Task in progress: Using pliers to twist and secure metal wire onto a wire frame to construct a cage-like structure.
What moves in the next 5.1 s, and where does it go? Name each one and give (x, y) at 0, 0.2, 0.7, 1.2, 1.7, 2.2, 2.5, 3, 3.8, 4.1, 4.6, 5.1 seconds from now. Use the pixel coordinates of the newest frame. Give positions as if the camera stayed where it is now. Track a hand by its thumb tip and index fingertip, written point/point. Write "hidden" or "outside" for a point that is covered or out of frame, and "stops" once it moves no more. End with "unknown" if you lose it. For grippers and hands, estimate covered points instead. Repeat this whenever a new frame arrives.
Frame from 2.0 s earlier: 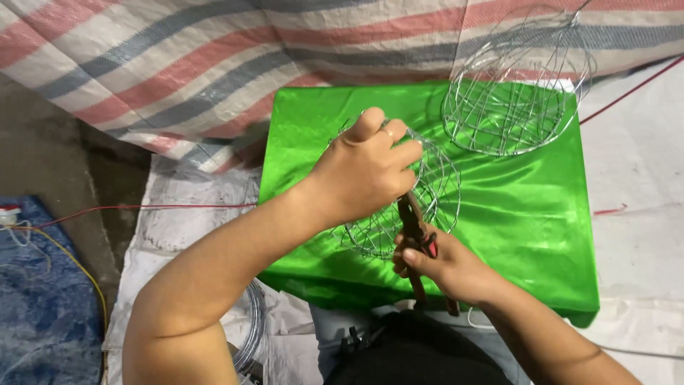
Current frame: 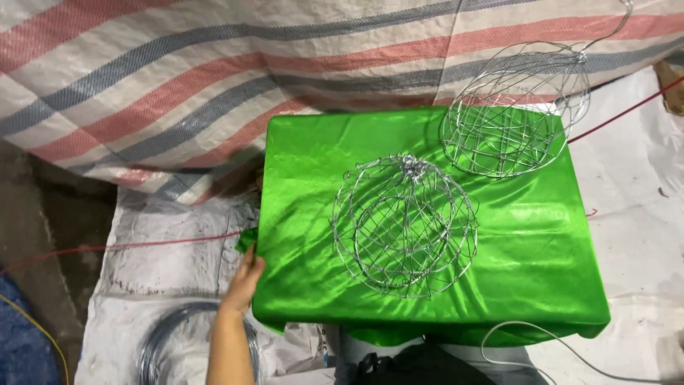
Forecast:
red-handled pliers: hidden (645, 324) (619, 259) (633, 268) (666, 283) (565, 308) (484, 328) (478, 301) (469, 295) (467, 295) (466, 297) (491, 352)
unfinished wire cage without hook: (405, 226) (405, 226) (405, 226) (405, 226) (405, 226) (405, 226) (405, 226) (415, 231) (417, 242) (420, 243) (422, 245) (434, 261)
green cloth-covered table: (423, 218) (425, 221) (424, 222) (433, 234) (427, 228) (451, 247) stops
left hand: (257, 257)/(254, 244) (268, 263)/(259, 246) (279, 257)/(270, 249) (281, 276)/(271, 266) (269, 275)/(253, 262) (362, 312)/(348, 290) (429, 326)/(412, 313) (464, 307)/(446, 297) (459, 306)/(446, 308) (458, 298)/(440, 310) (463, 300)/(445, 306) (448, 301)/(446, 287)
right hand: (671, 384)/(653, 296) (652, 310)/(650, 281) (623, 243)/(619, 245) (634, 251)/(629, 253) outside/(662, 248) outside (478, 354)/(456, 335) (476, 331)/(466, 310) (467, 324)/(467, 306) (456, 334)/(461, 308) (458, 331)/(467, 316) (488, 377)/(463, 358)

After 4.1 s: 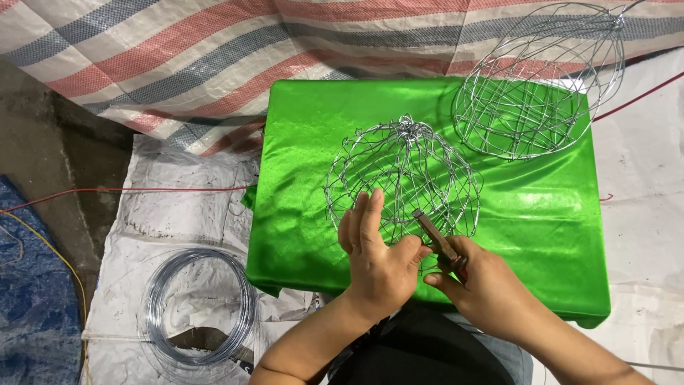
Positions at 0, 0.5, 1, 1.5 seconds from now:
red-handled pliers: (444, 246) (443, 247) (457, 299) (418, 293)
left hand: (428, 239)/(411, 251) (433, 242)/(417, 248) (415, 237)/(415, 223) (438, 214)/(417, 230)
right hand: (428, 280)/(437, 258) (430, 278)/(442, 266) (450, 319)/(430, 302) (412, 316)/(393, 288)

